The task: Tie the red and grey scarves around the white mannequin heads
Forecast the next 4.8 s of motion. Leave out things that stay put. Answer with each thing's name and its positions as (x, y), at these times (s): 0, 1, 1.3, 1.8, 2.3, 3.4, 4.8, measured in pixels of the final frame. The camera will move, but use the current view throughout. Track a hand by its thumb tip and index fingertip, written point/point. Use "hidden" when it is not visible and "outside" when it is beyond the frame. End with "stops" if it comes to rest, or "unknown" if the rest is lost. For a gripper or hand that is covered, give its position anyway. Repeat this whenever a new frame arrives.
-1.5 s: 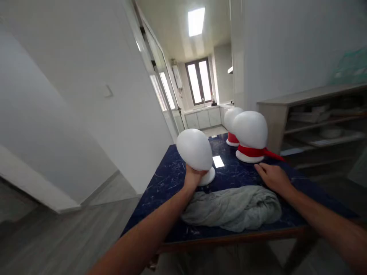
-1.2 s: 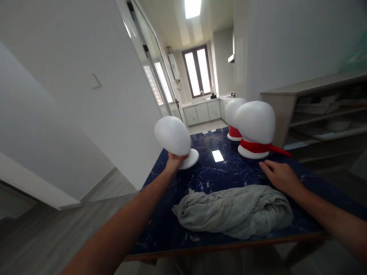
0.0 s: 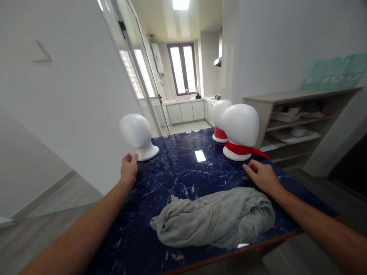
white mannequin head: (240, 128) (230, 129) (191, 134) (173, 144) (177, 142) (177, 143) (176, 145)
deep red scarf: (245, 150) (241, 150) (207, 158) (200, 165) (209, 162) hidden (272, 215)
left hand: (138, 154)/(132, 153) (154, 167)/(153, 165) (168, 173)/(167, 164) (178, 182)/(177, 170) (179, 184)/(181, 171) (177, 183)/(181, 171) (147, 182)/(155, 180)
right hand: (244, 165)/(250, 173) (220, 123)/(232, 103) (179, 125)/(197, 105) (170, 125)/(182, 115) (192, 166)/(189, 159) unknown

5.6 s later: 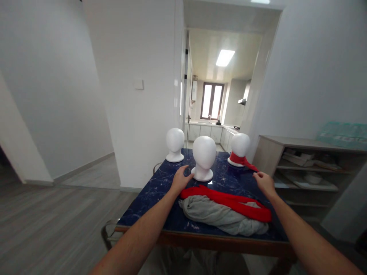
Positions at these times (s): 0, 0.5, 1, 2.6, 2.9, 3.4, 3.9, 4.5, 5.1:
white mannequin head: (204, 156) (192, 152) (179, 149) (167, 152) stops
white mannequin head: (240, 147) (240, 147) (240, 147) (240, 147) (240, 147) (239, 147) (241, 148) (210, 158) (210, 158)
coral red scarf: (241, 160) (241, 160) (241, 160) (241, 160) (241, 160) (238, 160) (238, 160) (213, 179) (212, 181)
right hand: (252, 174)/(252, 178) (257, 177)/(257, 180) (256, 179)/(256, 181) (255, 179)/(255, 181) (256, 179)/(256, 181) (243, 164)/(246, 160) (240, 159)/(241, 159) (212, 175)/(212, 172) (219, 187)/(219, 189)

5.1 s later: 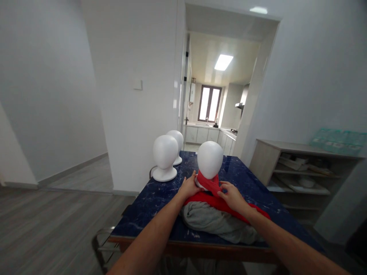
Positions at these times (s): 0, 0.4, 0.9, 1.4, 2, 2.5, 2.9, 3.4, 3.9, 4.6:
white mannequin head: (210, 162) (210, 162) (209, 162) (209, 162) (209, 162) (209, 162) (210, 161) (210, 157) (162, 162) (149, 175)
coral red scarf: (212, 186) (222, 195) (259, 209) (260, 214) (224, 201) (238, 206) stops
left hand: (203, 190)/(197, 171) (204, 190)/(198, 172) (187, 177)/(187, 169) (186, 173)/(188, 171) (196, 182)/(197, 174) (198, 184)/(197, 173) (207, 183)/(200, 168) (211, 174)/(205, 164) (164, 189)/(157, 182) (153, 195)/(148, 191)
right hand: (219, 192)/(219, 194) (237, 207)/(240, 212) unknown

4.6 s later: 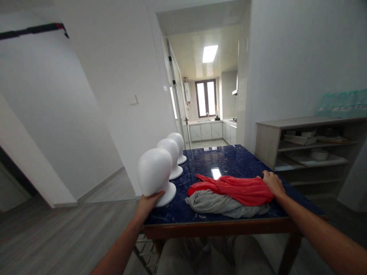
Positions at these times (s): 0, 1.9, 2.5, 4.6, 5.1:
deep red scarf: (199, 187) (197, 151) (192, 167) stops
coral red scarf: (238, 188) (190, 158) (188, 162) stops
grey scarf: (225, 204) (202, 161) stops
left hand: (163, 191)/(159, 189) (201, 157)/(195, 155) (205, 172)/(203, 169) (167, 189)/(161, 186) (170, 189)/(159, 183)

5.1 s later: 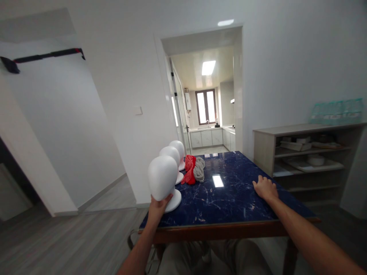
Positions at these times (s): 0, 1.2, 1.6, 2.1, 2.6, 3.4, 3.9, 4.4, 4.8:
white mannequin head: (163, 180) (161, 181) (163, 183) (163, 183) (170, 181) (216, 166) stops
left hand: (171, 194)/(161, 188) (172, 194)/(166, 189) (171, 196)/(167, 190) (172, 196)/(169, 190) (177, 194)/(173, 188) (222, 180)/(211, 171) (223, 182)/(211, 172) unknown

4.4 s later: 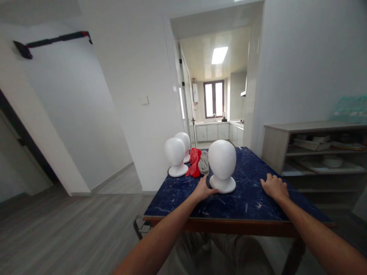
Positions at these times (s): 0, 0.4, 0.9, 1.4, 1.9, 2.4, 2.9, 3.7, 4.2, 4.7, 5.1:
grey scarf: (204, 163) (204, 163) (205, 163) (196, 154) (189, 150) (206, 130) (252, 128) (245, 177) (243, 185) (250, 183) (250, 186)
right hand: (262, 178)/(268, 179) (262, 178)/(268, 179) (262, 179)/(268, 179) (262, 179)/(267, 178) (263, 165)/(262, 162) (206, 172)/(204, 168) (265, 138)/(266, 141) unknown

